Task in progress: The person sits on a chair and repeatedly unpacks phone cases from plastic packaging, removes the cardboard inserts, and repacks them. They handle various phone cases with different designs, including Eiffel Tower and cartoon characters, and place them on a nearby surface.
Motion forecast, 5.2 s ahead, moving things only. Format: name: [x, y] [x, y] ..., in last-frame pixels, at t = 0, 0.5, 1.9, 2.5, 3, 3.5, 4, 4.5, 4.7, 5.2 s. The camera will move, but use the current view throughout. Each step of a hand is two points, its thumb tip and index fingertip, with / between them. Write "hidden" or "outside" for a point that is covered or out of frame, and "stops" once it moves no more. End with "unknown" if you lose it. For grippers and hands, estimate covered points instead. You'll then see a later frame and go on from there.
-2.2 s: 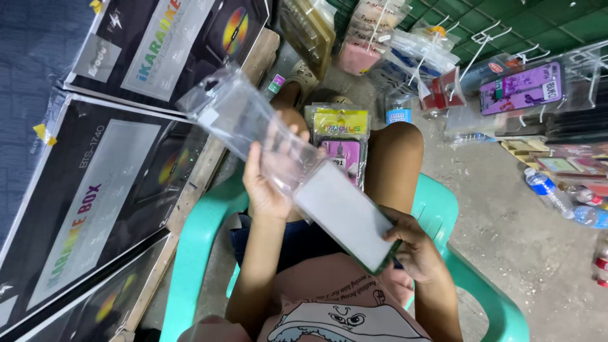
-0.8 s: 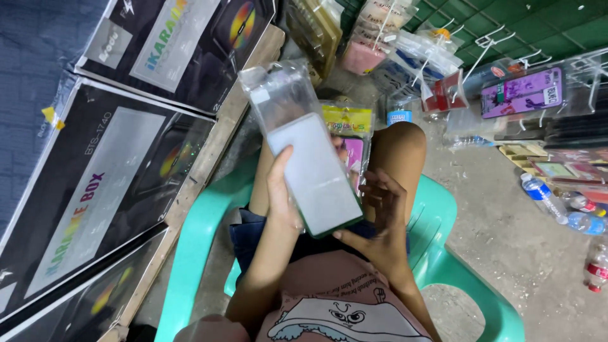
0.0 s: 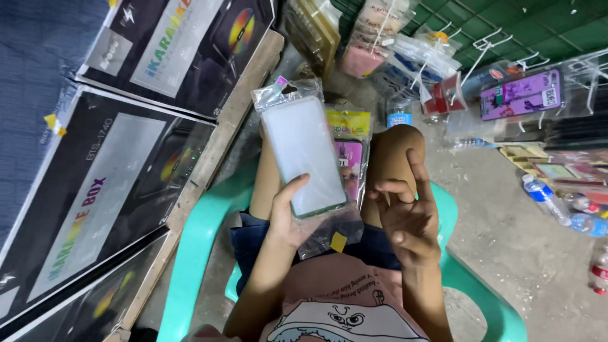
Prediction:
green gradient phone case: [303, 157] [322, 160] [342, 140] [354, 145] [355, 146] [368, 158] [376, 161] [374, 160] [376, 162] [408, 169]
clear plastic sleeve: [306, 163] [321, 162] [341, 135] [353, 140] [354, 141] [369, 151] [378, 156] [375, 154] [377, 155] [410, 165]
left hand: [303, 175]/[334, 157] [323, 184]/[345, 166] [332, 195]/[334, 160] [354, 212]/[344, 161] [350, 196]/[343, 162] [352, 200]/[348, 167] [355, 202]/[352, 170] [356, 201]/[350, 169] [355, 202]/[346, 169] [389, 221]/[388, 193]
right hand: [397, 235]/[409, 155] [340, 220]/[357, 169] [360, 208]/[361, 199] [374, 188]/[378, 190] [369, 191]/[385, 190] [362, 199]/[375, 171] [372, 189]/[379, 170] [365, 201]/[376, 173] [371, 192]/[379, 170] [371, 223]/[402, 195]

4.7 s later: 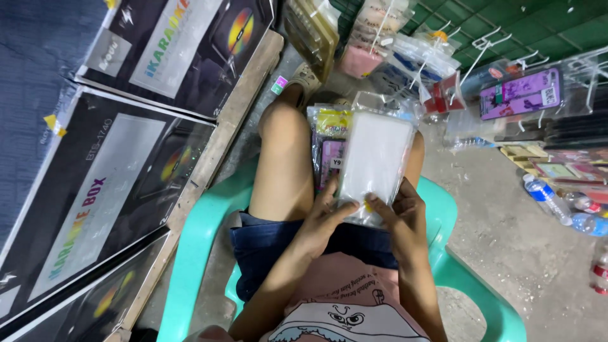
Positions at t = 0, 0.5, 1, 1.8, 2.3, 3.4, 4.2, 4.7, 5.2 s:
green gradient phone case: [374, 167] [414, 161] [503, 92] [381, 135] [136, 118] stops
clear plastic sleeve: [375, 161] [417, 157] [506, 83] [380, 131] [138, 120] stops
pink Eiffel Tower phone case: [332, 161] [332, 161] [332, 161] [332, 161] [332, 161] [346, 133] [374, 133] [374, 134] [370, 134]
clear plastic sleeve with barcode: [329, 152] [329, 152] [329, 152] [329, 152] [329, 152] [341, 123] [365, 120] [363, 124] [358, 123]
white insert card: hidden hidden hidden hidden hidden [333, 139] [358, 142] stops
left hand: [355, 206]/[346, 173] [389, 225]/[388, 197] [389, 224]/[404, 202] [350, 218]/[353, 190] [381, 215]/[381, 195] [322, 141]/[345, 138] [347, 144]/[373, 127] [350, 147]/[374, 127] [354, 145]/[371, 127]
right hand: [371, 197]/[379, 175] [371, 227]/[402, 199] [434, 218]/[437, 192] [373, 192]/[374, 175] [408, 182]/[407, 171] [367, 167]/[367, 144] [374, 186]/[376, 178] [383, 182]/[382, 177] [375, 182]/[379, 177]

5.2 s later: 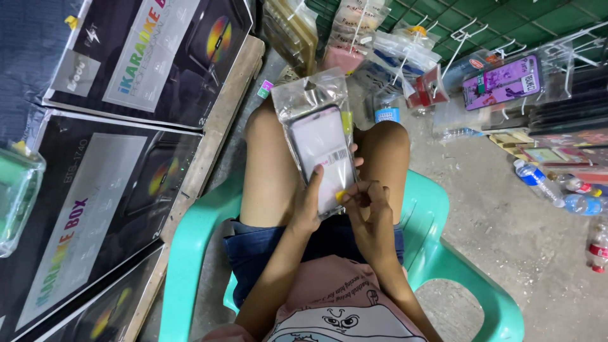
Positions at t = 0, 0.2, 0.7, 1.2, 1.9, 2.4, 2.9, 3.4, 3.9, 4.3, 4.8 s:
pink Eiffel Tower phone case: [323, 160] [322, 157] [324, 155] [294, 145] [307, 152] [312, 168] [382, 171] [357, 158] [323, 164] [315, 170] [311, 174]
clear plastic sleeve with barcode: [318, 144] [317, 142] [318, 142] [288, 137] [292, 135] [271, 135] [234, 123] [315, 151] [336, 146] stops
white insert card: [323, 161] [322, 158] [322, 156] [293, 145] [306, 152] [311, 167] [381, 170] [357, 159] [323, 165] [313, 170] [373, 170]
left hand: [320, 164]/[340, 142] [313, 159]/[347, 153] [310, 151]/[346, 142] [268, 142]/[318, 125] [286, 178]/[330, 133] [256, 159]/[286, 122] [228, 144]/[234, 128] [313, 177]/[299, 154] [312, 165]/[318, 138] [277, 151]/[329, 139] [272, 152]/[329, 146]
right hand: [346, 197]/[349, 192] [346, 197]/[350, 195] [344, 206]/[347, 201] [354, 230]/[349, 214] [340, 207]/[338, 204] [353, 205]/[357, 208] [394, 217]/[414, 179] [365, 207]/[395, 172] [336, 217]/[359, 164] [327, 215]/[332, 182] [387, 198]/[412, 182]

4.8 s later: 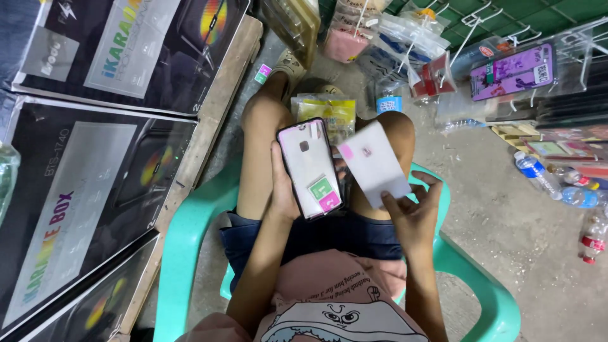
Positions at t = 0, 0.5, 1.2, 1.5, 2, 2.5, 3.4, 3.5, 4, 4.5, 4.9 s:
pink Eiffel Tower phone case: [310, 168] [313, 169] [315, 170] [320, 173] [321, 177] [323, 179] [334, 183] [335, 181] [328, 180] [316, 159] [308, 157]
white insert card: [374, 164] [392, 173] [391, 168] stops
green and pink wipe packets: [324, 194] [329, 195] [333, 193] [332, 196] [340, 202] [386, 180] [386, 178] stops
pink-edged screen protector: [310, 167] [313, 169] [315, 170] [320, 173] [321, 177] [323, 180] [364, 184] [366, 186] [356, 184] [369, 169] [344, 167]
left hand: [269, 145]/[328, 140] [278, 142]/[331, 136] [274, 144]/[332, 137] [284, 145]/[335, 139] [287, 144]/[336, 143] [290, 146]/[339, 143] [307, 161]/[336, 157] [307, 161]/[339, 158] [309, 155]/[346, 154] [306, 153]/[305, 131] [292, 151]/[306, 138]
right hand: [386, 193]/[411, 177] [384, 202]/[417, 180] [322, 207]/[339, 172] [335, 202]/[343, 179] [340, 206]/[356, 200] [397, 180]/[412, 165] [360, 184]/[377, 172] [357, 186]/[372, 164] [368, 177]/[363, 167] [367, 192]/[379, 158] [342, 184]/[345, 155]

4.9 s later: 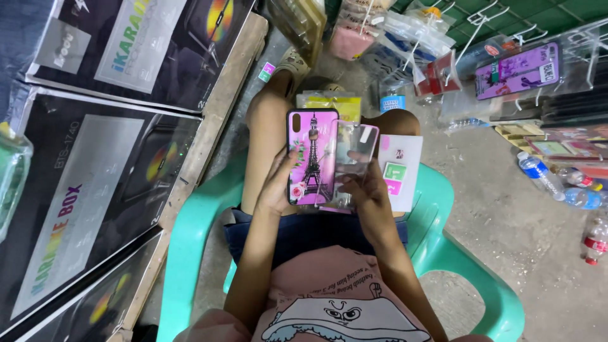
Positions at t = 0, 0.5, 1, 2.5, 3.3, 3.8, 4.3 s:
pink-edged screen protector: [349, 167] [342, 167] [351, 165] [346, 165] [371, 156] [337, 163] [323, 162]
left hand: [296, 150]/[311, 138] [293, 144]/[315, 136] [295, 143]/[319, 137] [293, 145]/[317, 137] [310, 158]/[304, 122] [292, 146]/[305, 126] [295, 147]/[308, 127]
right hand: [346, 185]/[349, 155] [343, 176]/[340, 153] [355, 171]/[349, 150] [352, 174]/[352, 162] [385, 170]/[383, 155] [347, 177]/[353, 155] [338, 174]/[348, 151]

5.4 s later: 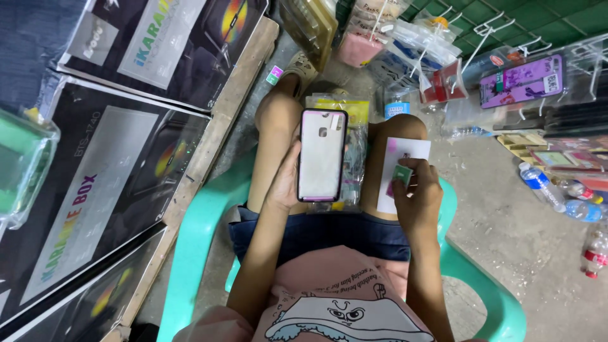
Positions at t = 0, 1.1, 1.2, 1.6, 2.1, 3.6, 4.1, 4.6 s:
pink Eiffel Tower phone case: [322, 156] [322, 155] [322, 156] [324, 152] [321, 152] [368, 157] [379, 169] [391, 167]
clear plastic sleeve with barcode: [352, 157] [352, 157] [352, 157] [352, 157] [352, 157] [336, 145] [348, 147] [348, 127]
white insert card: [403, 171] [401, 167] [387, 158] [326, 152] [320, 151] [374, 155] [386, 165] [398, 163]
green and pink wipe packets: [400, 181] [311, 170] [311, 171] hidden hidden hidden hidden hidden
pink-edged screen protector: [322, 157] [322, 155] [322, 156] [325, 117] hidden hidden hidden hidden
left hand: [299, 141]/[317, 122] [304, 143]/[321, 125] [304, 146]/[313, 122] [298, 146]/[307, 127] [302, 153]/[299, 127] [325, 205]/[316, 162] [334, 189]/[310, 149] [318, 168]/[322, 158]
right hand: [397, 181]/[404, 163] [394, 183]/[424, 142] [384, 177]/[404, 142] [319, 185]/[308, 146] [299, 184]/[307, 146] [379, 181]/[361, 172] [398, 194]/[375, 182] [409, 195]/[381, 184]

